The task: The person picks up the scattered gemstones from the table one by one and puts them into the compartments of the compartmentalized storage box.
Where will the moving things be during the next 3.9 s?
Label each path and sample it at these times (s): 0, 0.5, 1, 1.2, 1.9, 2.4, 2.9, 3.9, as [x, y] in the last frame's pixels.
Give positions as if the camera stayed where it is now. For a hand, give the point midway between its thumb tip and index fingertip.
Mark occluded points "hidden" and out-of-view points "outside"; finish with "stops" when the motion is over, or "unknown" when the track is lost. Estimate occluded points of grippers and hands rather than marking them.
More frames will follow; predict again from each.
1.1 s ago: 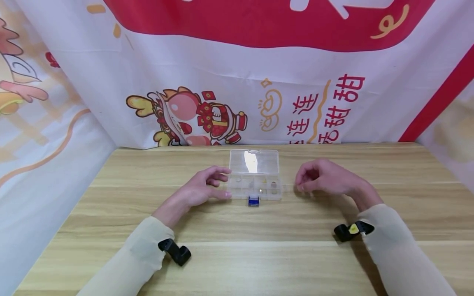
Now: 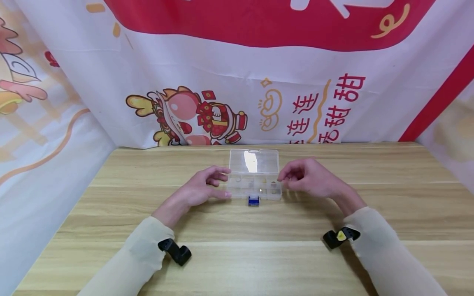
small gemstone: [281, 182] [272, 180] [262, 181] [257, 182] [240, 185] [237, 189] [237, 189] hidden
right hand: [279, 183] [271, 182] [260, 182] [255, 184] [237, 187] [234, 190] [234, 191] unknown

